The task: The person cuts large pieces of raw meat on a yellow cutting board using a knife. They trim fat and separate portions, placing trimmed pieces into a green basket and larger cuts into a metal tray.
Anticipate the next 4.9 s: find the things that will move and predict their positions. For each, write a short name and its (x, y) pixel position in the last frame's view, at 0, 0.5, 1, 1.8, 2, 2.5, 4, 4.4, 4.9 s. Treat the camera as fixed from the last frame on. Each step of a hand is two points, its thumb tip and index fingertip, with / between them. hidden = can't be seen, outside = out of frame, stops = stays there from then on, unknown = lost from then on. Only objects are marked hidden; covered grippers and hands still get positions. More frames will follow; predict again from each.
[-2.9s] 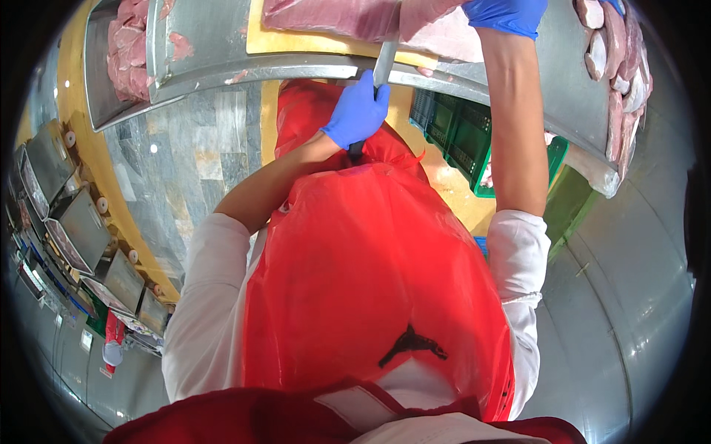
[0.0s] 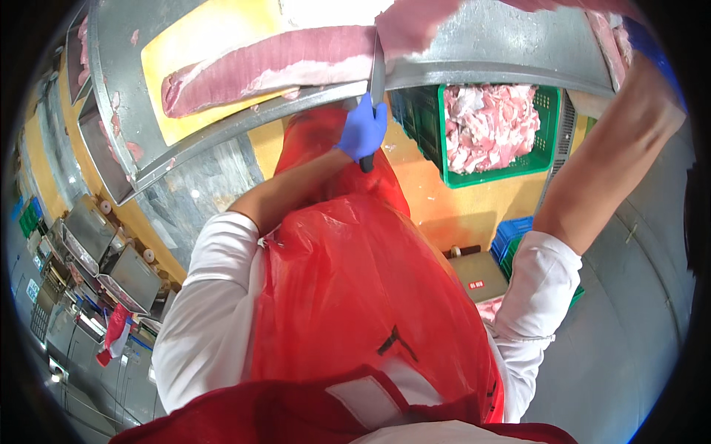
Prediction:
black-handled knife: (375, 89) (421, 97) (371, 95) (279, 52) (283, 45) (226, 153) (313, 60) (234, 83) (220, 32)
large pork loin: (272, 64) (272, 64) (272, 64) (298, 47) stops
left hand: (387, 87)/(382, 81) (433, 124)/(427, 118) (365, 119)/(360, 120) (262, 69)/(259, 65) (268, 58)/(265, 53) (211, 168)/(210, 165) (307, 91)/(302, 88) (241, 95)/(244, 100) (225, 75)/(207, 63)

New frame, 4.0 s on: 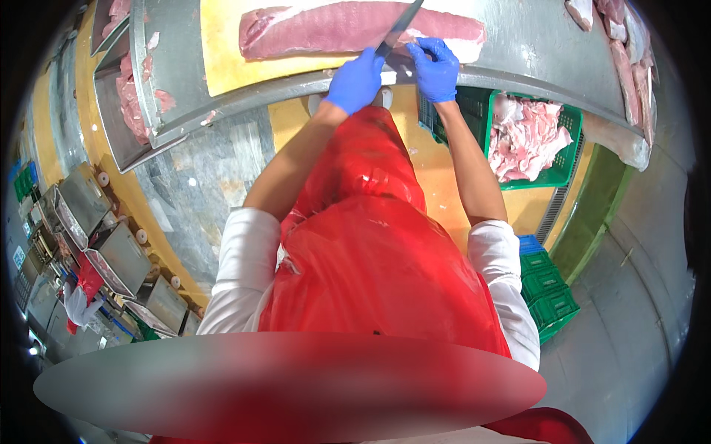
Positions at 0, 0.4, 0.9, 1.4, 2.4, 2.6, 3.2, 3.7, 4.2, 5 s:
black-handled knife: (389, 42) (307, 45) outside (292, 21) (263, 32) (281, 28) (287, 59) (307, 38) (337, 31) (378, 42)
large pork loin: (361, 28) (361, 28) (365, 26) (356, 31) (283, 26) stops
yellow cutting board: (283, 31) (283, 31) (288, 17) (281, 13) (287, 21) stops
short strip of fatty trimming: hidden hidden hidden hidden hidden hidden (297, 31) (321, 25) (349, 20) (416, 11)
left hand: (378, 70)/(370, 68) (313, 58)/(312, 66) (300, 35)/(281, 19) (263, 47)/(266, 32) (253, 54)/(254, 55) (271, 46)/(271, 48) (284, 74)/(284, 77) (303, 61)/(300, 63) (337, 57)/(331, 58) (377, 57)/(371, 57)
right hand: (410, 44)/(413, 42) (383, 64)/(412, 45) (397, 37)/(396, 41) (377, 21)/(366, 16) (293, 40)/(307, 48) (291, 40)/(303, 47) (291, 32)/(299, 36) (328, 28)/(337, 40) (367, 24)/(369, 37) (457, 8)/(453, 24)

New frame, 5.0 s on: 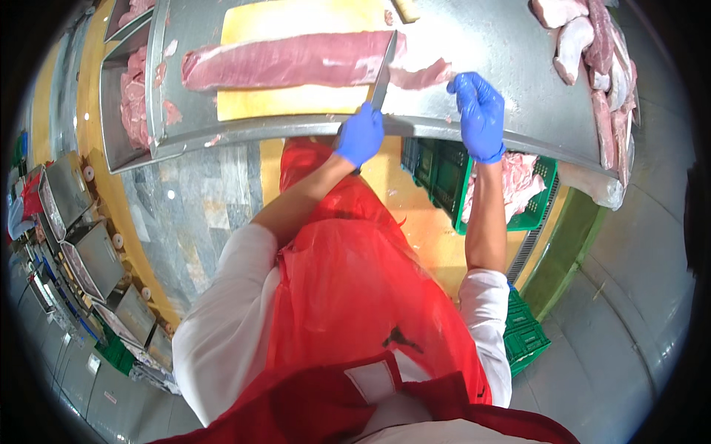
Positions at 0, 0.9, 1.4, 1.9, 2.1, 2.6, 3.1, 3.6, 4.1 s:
black-handled knife: (379, 92) (329, 83) (352, 66) (348, 90) (355, 81) (371, 76) (350, 122) (289, 97) (372, 98)
short strip of fatty trimming: (422, 77) (552, 210) hidden hidden hidden hidden hidden hidden hidden
small piece of fatty trimming: hidden hidden hidden (373, 80) (377, 77) (379, 74) (379, 79) (386, 85) (396, 89)
left hand: (377, 107)/(370, 106) (330, 111)/(326, 115) (343, 82)/(335, 83) (343, 108)/(338, 110) (348, 102)/(340, 104) (360, 97)/(349, 96) (344, 139)/(335, 139) (293, 120)/(292, 126) (364, 116)/(355, 112)
right hand: (458, 79)/(452, 92) (513, 209)/(522, 214) (377, 89)/(386, 74) (381, 88)/(388, 77) (387, 86)/(393, 76) (388, 87)/(393, 81) (378, 86)/(401, 76) (385, 88)/(385, 81) (395, 85)/(402, 87)

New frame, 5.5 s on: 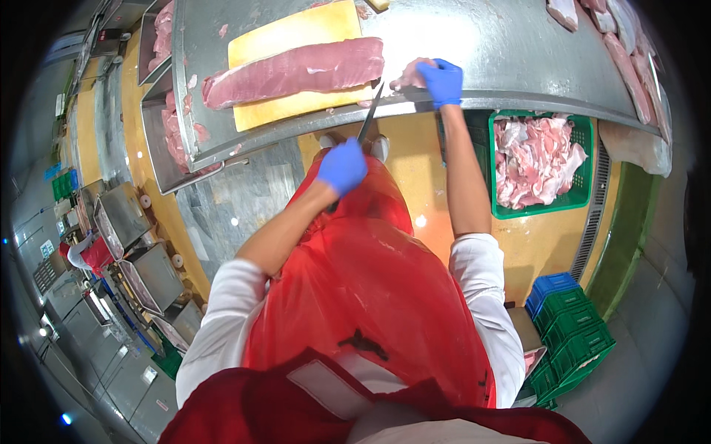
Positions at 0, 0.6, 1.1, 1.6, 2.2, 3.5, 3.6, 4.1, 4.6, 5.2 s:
black-handled knife: (364, 130) (279, 101) (309, 85) (361, 84) (324, 83) (394, 34) (335, 32) (175, 183) (216, 159) (193, 112)
small piece of fatty trimming: (413, 74) (570, 160) hidden hidden hidden hidden hidden hidden hidden hidden
left hand: (361, 148)/(354, 145) (285, 119)/(285, 123) (308, 93)/(309, 102) (354, 92)/(354, 98) (324, 98)/(322, 99) (395, 34)/(406, 45) (334, 18)/(345, 28) (182, 182)/(187, 189) (229, 167)/(235, 169) (197, 124)/(201, 126)
right hand: (422, 65)/(425, 65) (549, 163)/(562, 165) (363, 109)/(364, 96) (383, 91)/(386, 80) (344, 75)/(345, 75) (437, 54)/(439, 51) (451, 51)/(452, 49) (344, 71)/(350, 56) (332, 99)/(332, 77) (340, 31)/(333, 25)

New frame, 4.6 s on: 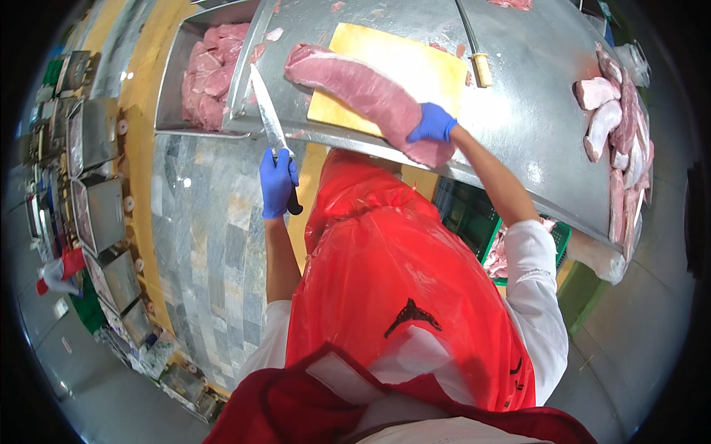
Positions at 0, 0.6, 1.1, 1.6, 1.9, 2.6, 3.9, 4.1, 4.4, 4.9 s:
black-handled knife: (274, 133) (269, 67) (355, 84) (435, 88) (426, 82) (406, 66) (404, 93) (402, 86) (389, 81) (377, 85)
large pork loin: (372, 98) (381, 83) (379, 83) (374, 75) (376, 73) (375, 70) (379, 76) stops
thin strip of silverskin: hidden hidden hidden hidden hidden hidden (402, 63) (400, 61) (390, 57) (383, 57)
left hand: (286, 149)/(290, 154) (269, 83)/(270, 88) (348, 111)/(349, 87) (433, 114)/(428, 94) (424, 110)/(419, 93) (409, 96)/(402, 81) (411, 107)/(407, 92) (409, 101)/(406, 85) (398, 94)/(392, 81) (387, 94)/(382, 85)
right hand: (411, 138)/(413, 116) (448, 85)/(445, 75) (441, 102)/(444, 84) (440, 95)/(438, 83) (440, 94)/(434, 84) (441, 94)/(435, 84) (412, 61)/(414, 61) (411, 60)/(414, 59) (408, 53)/(411, 52) (402, 49)/(402, 48)

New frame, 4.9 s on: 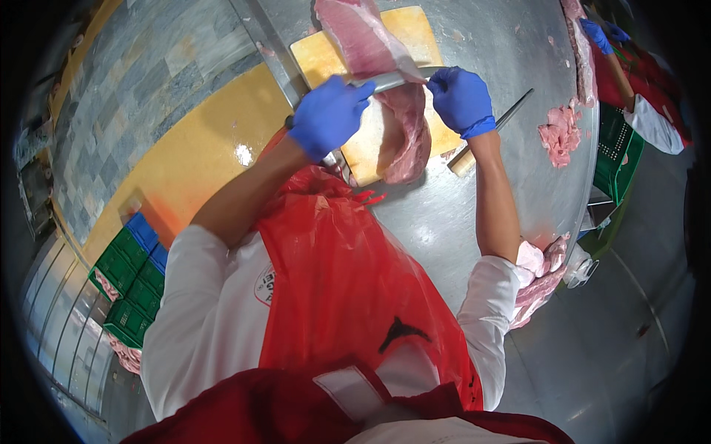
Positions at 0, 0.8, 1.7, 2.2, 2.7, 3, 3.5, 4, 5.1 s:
black-handled knife: (375, 84) (354, 59) (330, 41) (321, 37) (349, 11) (341, 1) (329, 23) (324, 3) outside
thin strip of silverskin: (411, 69) (410, 58) (418, 30) (428, 23) outside outside (397, 6) (381, 9) (422, 11)
left hand: (373, 100)/(379, 87) (349, 78)/(354, 63) (330, 59)/(334, 46) (317, 53)/(325, 39) (331, 26)/(338, 14) (324, 11)/(328, 2) (315, 39)/(322, 26) (310, 16)/(303, 16) (390, 3)/(375, 7)
right hand: (434, 83)/(435, 82) (434, 74)/(436, 72) (463, 40)/(458, 40) (477, 34)/(471, 33) (493, 6)/(484, 3) outside outside (381, 14)/(392, 15) (435, 18)/(437, 18)

